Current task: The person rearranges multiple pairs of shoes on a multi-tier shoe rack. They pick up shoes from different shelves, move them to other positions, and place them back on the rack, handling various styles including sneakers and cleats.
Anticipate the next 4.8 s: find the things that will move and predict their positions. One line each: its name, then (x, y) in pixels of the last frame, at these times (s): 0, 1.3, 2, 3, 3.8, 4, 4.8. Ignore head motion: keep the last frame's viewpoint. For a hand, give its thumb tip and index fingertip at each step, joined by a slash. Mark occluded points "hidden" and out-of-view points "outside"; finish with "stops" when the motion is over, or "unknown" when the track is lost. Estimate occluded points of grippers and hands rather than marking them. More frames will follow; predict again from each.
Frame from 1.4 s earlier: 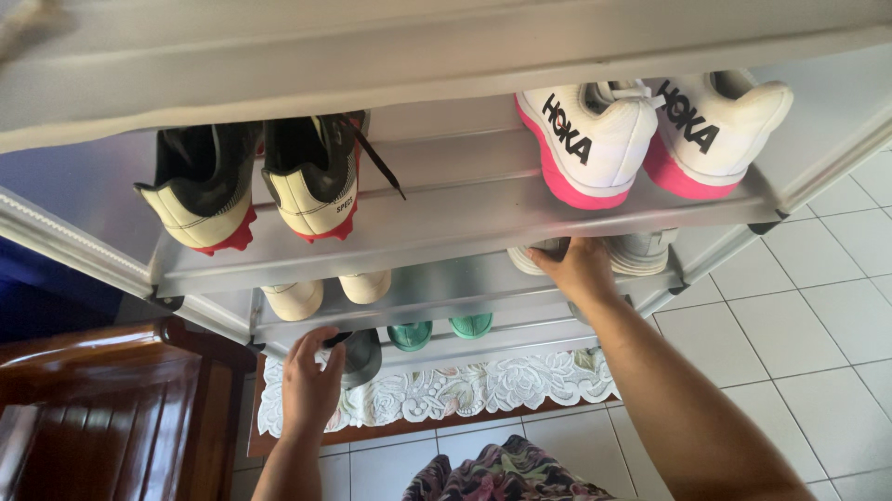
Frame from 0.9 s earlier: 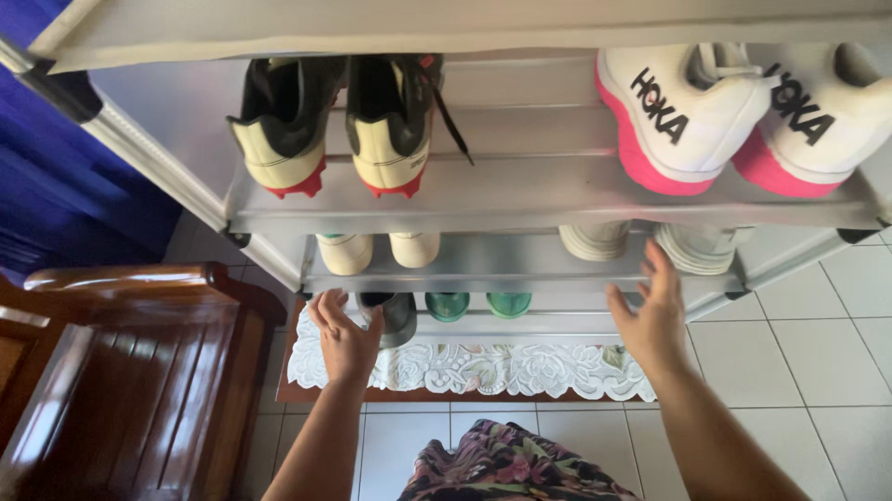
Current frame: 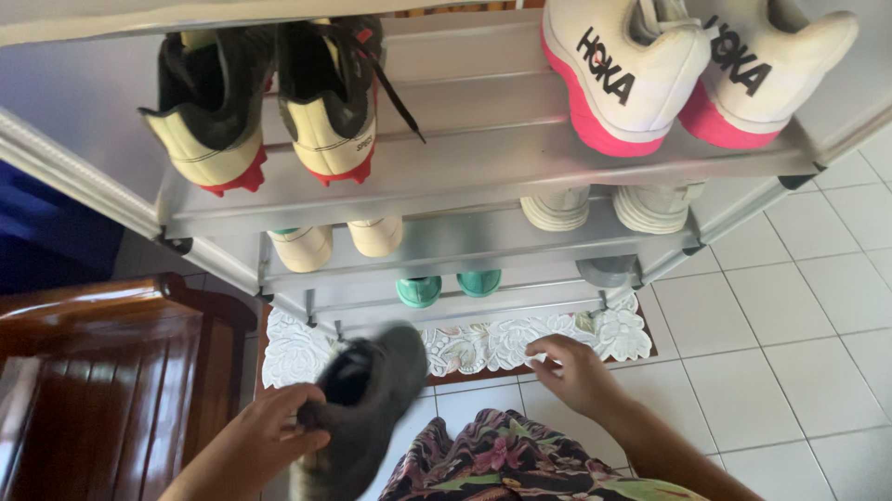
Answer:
dark gray sneaker: (360, 406) (573, 335) (562, 298) (606, 339) (643, 387) (665, 363) (619, 279)
dark gray sneaker: (608, 270) (608, 270) (608, 270) (608, 270) (563, 284) (527, 298) (542, 283)
green shoe: (418, 291) (426, 282) hidden (377, 292) stops
left hand: (330, 430)/(328, 392) (419, 294)/(414, 270) (401, 301)/(391, 274) (475, 274)/(458, 243) (542, 306)/(540, 278) (507, 337)/(508, 313) (530, 297)/(525, 276)
right hand: (532, 366)/(528, 351) (586, 424)/(587, 383) (577, 343)/(576, 313) (638, 430)/(637, 404) (700, 479)/(696, 461) (710, 460)/(707, 435) (625, 294)/(625, 270)

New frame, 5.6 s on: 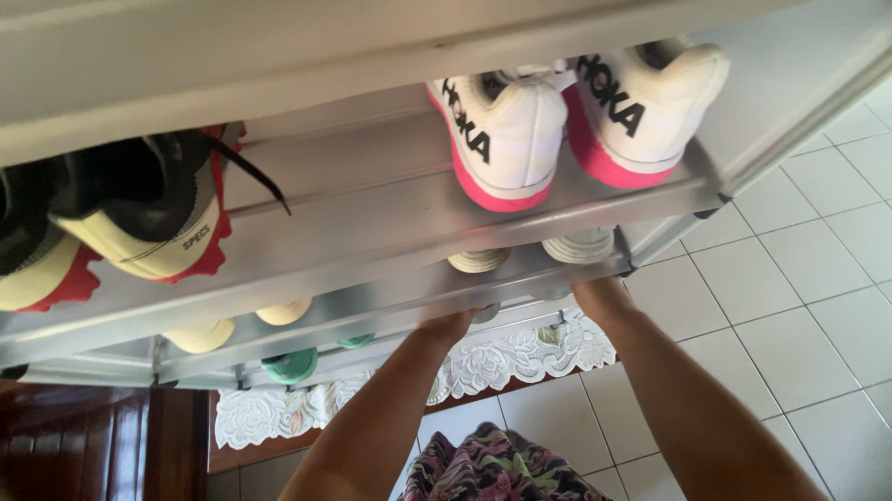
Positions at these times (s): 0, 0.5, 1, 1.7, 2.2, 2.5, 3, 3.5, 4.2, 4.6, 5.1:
dark gray sneaker: (555, 291) (562, 313) stops
dark gray sneaker: (484, 312) (481, 333) stops
green shoe: (288, 366) (288, 366) (284, 375) (265, 378) (253, 381) (261, 382) (203, 426) stops
green shoe: (355, 340) (355, 340) (298, 378) (306, 372) (319, 367) (329, 370) (337, 369) stops
black and cream cleat with red sole: (151, 206) (151, 206) (151, 206) (151, 206) (151, 206) (151, 206) (151, 206) (151, 206) (146, 213) (147, 388) (291, 430)
left hand: (484, 300)/(474, 276) (382, 369)/(372, 343) (303, 380)/(286, 348) (291, 363)/(279, 356) (293, 366)/(277, 360) (289, 361)/(273, 359) (310, 450)/(301, 427) (163, 371)/(137, 356) (229, 255)/(79, 215) outside/(33, 421) outside/(236, 441)
right hand: (569, 267)/(566, 242) (538, 337)/(538, 317) (365, 362)/(359, 323) (356, 349)/(358, 336) (355, 368)/(357, 336) (357, 375)/(357, 343) (462, 448)/(452, 406) (498, 365)/(490, 332) (496, 188)/(586, 57) (498, 192)/(599, 58) (491, 185)/(591, 89)

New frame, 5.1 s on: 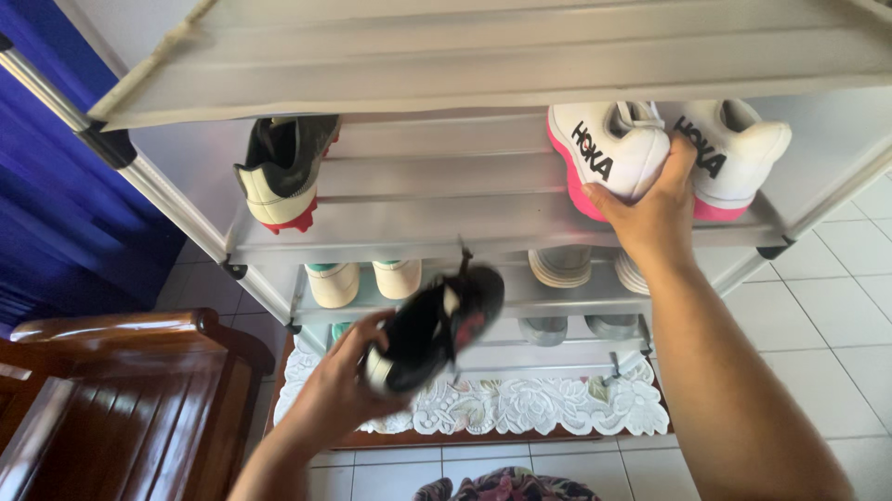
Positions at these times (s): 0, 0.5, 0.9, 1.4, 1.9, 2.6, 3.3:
green shoe: (341, 331) (341, 331) (341, 331) (341, 331) (341, 331) (341, 369) (401, 178)
black and cream cleat with red sole: (432, 327) (457, 265) (458, 256) (459, 272) stops
white and pink HOKA sneaker: (609, 156) (629, 167) (702, 249) (543, 383) (499, 329) stops
left hand: (410, 407)/(390, 330) (477, 282)/(437, 240) (475, 271)/(431, 230) (403, 357)/(397, 337) (372, 360)/(356, 334) (328, 405)/(309, 395) (348, 279)/(313, 259)
right hand: (588, 187)/(669, 129) (610, 207)/(697, 149) (749, 341)/(827, 285) (586, 438)/(600, 382) (489, 349)/(517, 321) (530, 361)/(537, 335) (545, 261)/(594, 225)

